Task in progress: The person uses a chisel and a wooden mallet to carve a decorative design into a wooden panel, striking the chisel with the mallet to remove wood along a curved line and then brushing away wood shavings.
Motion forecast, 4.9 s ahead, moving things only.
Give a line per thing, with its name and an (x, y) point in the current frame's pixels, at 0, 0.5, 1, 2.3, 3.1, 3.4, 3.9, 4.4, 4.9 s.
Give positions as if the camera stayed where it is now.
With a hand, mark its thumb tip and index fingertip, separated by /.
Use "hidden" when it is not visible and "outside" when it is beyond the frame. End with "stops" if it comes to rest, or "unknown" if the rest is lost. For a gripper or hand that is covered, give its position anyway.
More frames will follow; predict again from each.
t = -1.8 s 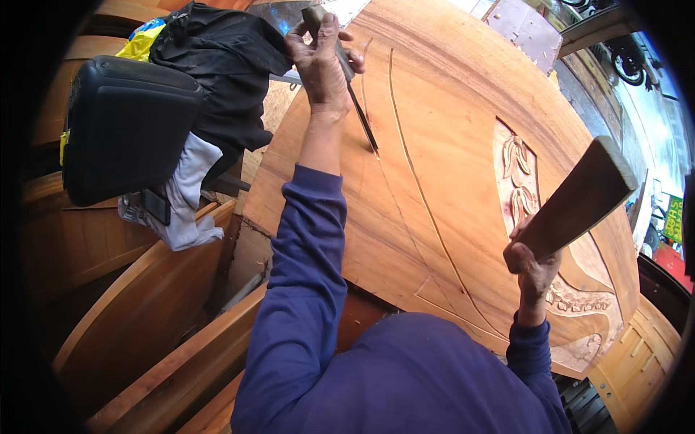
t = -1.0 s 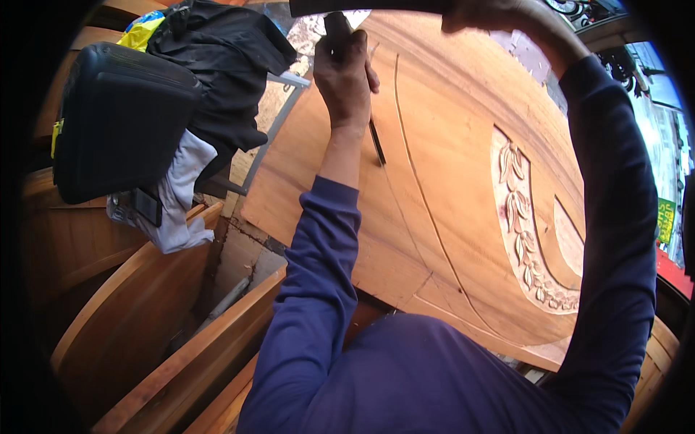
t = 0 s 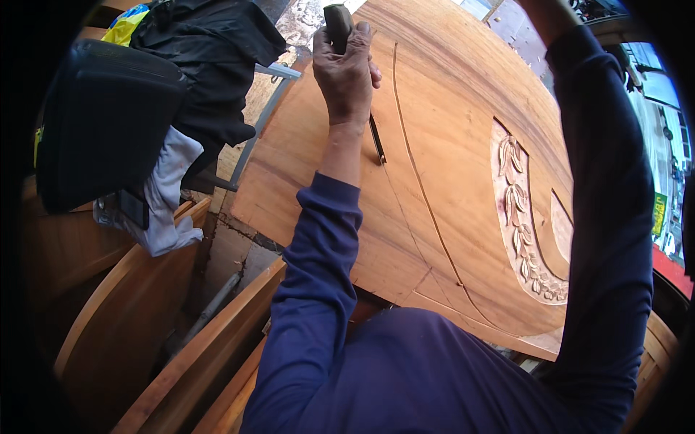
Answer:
wood-handled chisel: (359, 84) (360, 85) (352, 96) (366, 99) (361, 109) (368, 113) (373, 116) (371, 119) (362, 123)
dark wooden mallet: hidden hidden (367, 6) hidden hidden hidden hidden hidden (344, 27)
left hand: (365, 25)/(357, 39) (373, 29)/(359, 41) (355, 40)/(343, 53) (377, 39)/(366, 54) (373, 50)/(360, 67) (382, 53)/(374, 66) (392, 57)/(377, 66) (388, 58)/(378, 71) (381, 66)/(369, 77)
right hand: outside outside (428, 28)/outside outside outside outside unknown

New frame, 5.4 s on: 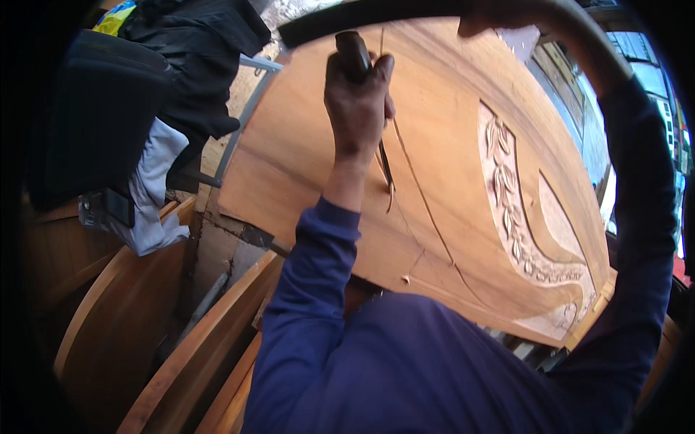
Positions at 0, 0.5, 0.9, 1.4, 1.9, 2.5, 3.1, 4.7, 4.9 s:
wood-handled chisel: (368, 109) (378, 114) (373, 117) (392, 120) (395, 126) (381, 140) (401, 144) (397, 170) (399, 171)
dark wooden mallet: (375, 13) (373, 5) outside hidden hidden (373, 52) hidden (409, 68) hidden
left hand: (390, 53)/(377, 63) (398, 57)/(385, 66) (388, 61)/(377, 70) (415, 66)/(402, 73) (421, 74)/(402, 75) (401, 87)/(382, 86) (428, 97)/(404, 90) (419, 134)/(391, 117) (420, 134)/(395, 119)
right hand: outside outside (466, 15)/outside outside unknown

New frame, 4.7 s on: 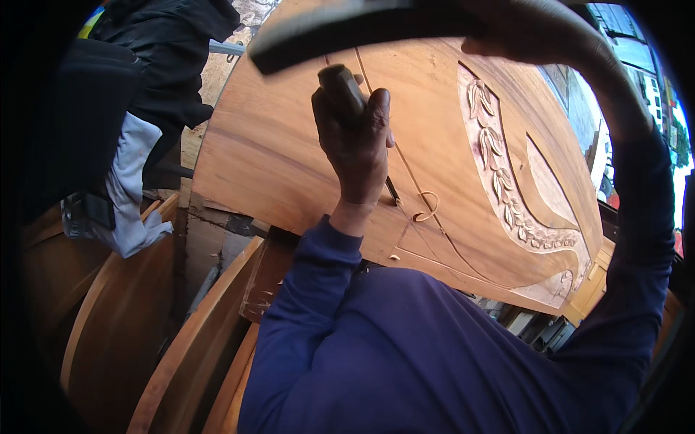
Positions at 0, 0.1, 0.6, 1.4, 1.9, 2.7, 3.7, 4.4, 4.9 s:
wood-handled chisel: (364, 135) (367, 136) (363, 142) (388, 149) (387, 159) (303, 251) (336, 267) (313, 256) (372, 262)
dark wooden mallet: (364, 27) hidden hidden hidden hidden (505, 180) (521, 233) stops
left hand: (383, 94)/(352, 81) (384, 95)/(357, 83) (379, 98)/(353, 90) (396, 111)/(369, 98) (403, 123)/(374, 105) (334, 239)/(311, 212) (352, 266)/(329, 235) (334, 249)/(303, 240) (386, 263)/(373, 249)
right hand: (453, 40)/outside (456, 28)/outside (440, 26)/outside (480, 5)/outside (465, 24)/outside (488, 222)/(522, 187) (515, 258)/(536, 256) (517, 257)/(538, 252) (511, 260)/(534, 258)

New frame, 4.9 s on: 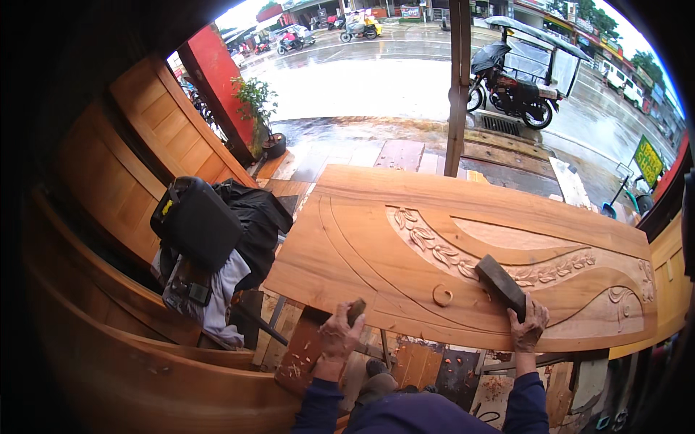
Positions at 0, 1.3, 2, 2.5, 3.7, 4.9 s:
wood-handled chisel: (354, 315) (363, 197) (355, 188) (352, 188) (355, 190) (349, 190)
dark wooden mallet: (503, 286) (515, 258) (466, 197) (391, 187) (417, 187) (402, 188)
left hand: (364, 317)/(352, 304) (388, 195)/(382, 193) (379, 185)/(371, 178) (375, 185)/(365, 181) (379, 189)/(369, 187) (375, 186)/(364, 184)
right hand: (511, 310)/(531, 293) (499, 282)/(507, 280) (441, 231)/(458, 222) (383, 217)/(406, 181) (387, 209)/(405, 194) (381, 213)/(408, 190)

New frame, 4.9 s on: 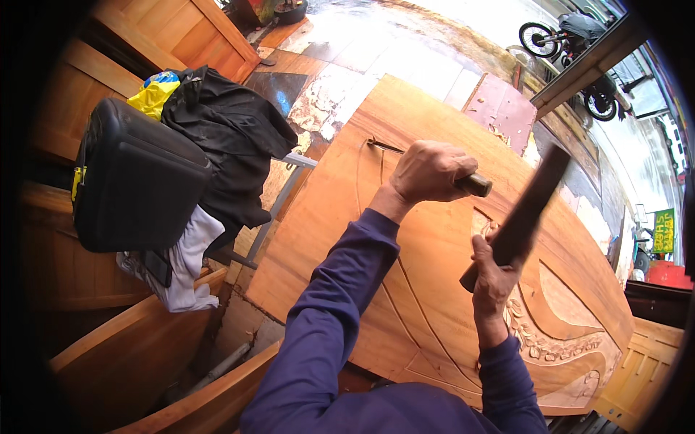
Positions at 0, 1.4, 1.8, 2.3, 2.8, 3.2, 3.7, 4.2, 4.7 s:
wood-handled chisel: (430, 164) (384, 217) (367, 208) (367, 204) (350, 191) (329, 366) (383, 368) (377, 361) (377, 344)
dark wooden mallet: (521, 217) (483, 305) (405, 333) (365, 288) (360, 255) (515, 298) (539, 350) stops
left hand: (481, 183)/(463, 171) (391, 244)/(403, 236) (375, 221)/(385, 214) (376, 214)/(384, 210) (342, 197)/(348, 187) (356, 363)/(341, 358) (389, 373)/(392, 334) (387, 368)/(386, 329) (392, 354)/(383, 314)
right hand: (474, 242)/(526, 219) (443, 342)/(504, 309) (421, 340)/(449, 328) (424, 295)/(385, 294) (419, 274)/(378, 269) (498, 332)/(539, 307) (530, 369)/(553, 361) (532, 370)/(554, 363) (550, 376)/(563, 368)

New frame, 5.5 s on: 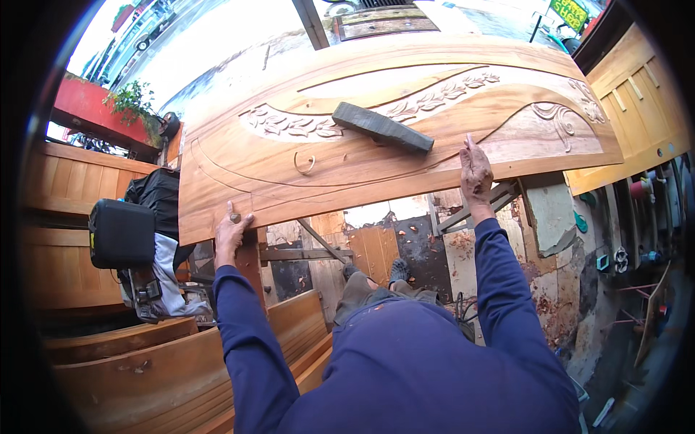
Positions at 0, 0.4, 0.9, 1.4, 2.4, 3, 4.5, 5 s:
wood-handled chisel: (235, 218) (235, 216) (245, 221) (247, 220) (248, 220) (248, 219) (244, 220) (239, 224)
right hand: (463, 148)/(468, 135) (451, 154)/(459, 139) (460, 149)/(466, 137) (466, 136)/(482, 119) (471, 136)/(489, 124) (474, 135)/(490, 125) (475, 137)/(491, 128) (468, 143)/(484, 129)

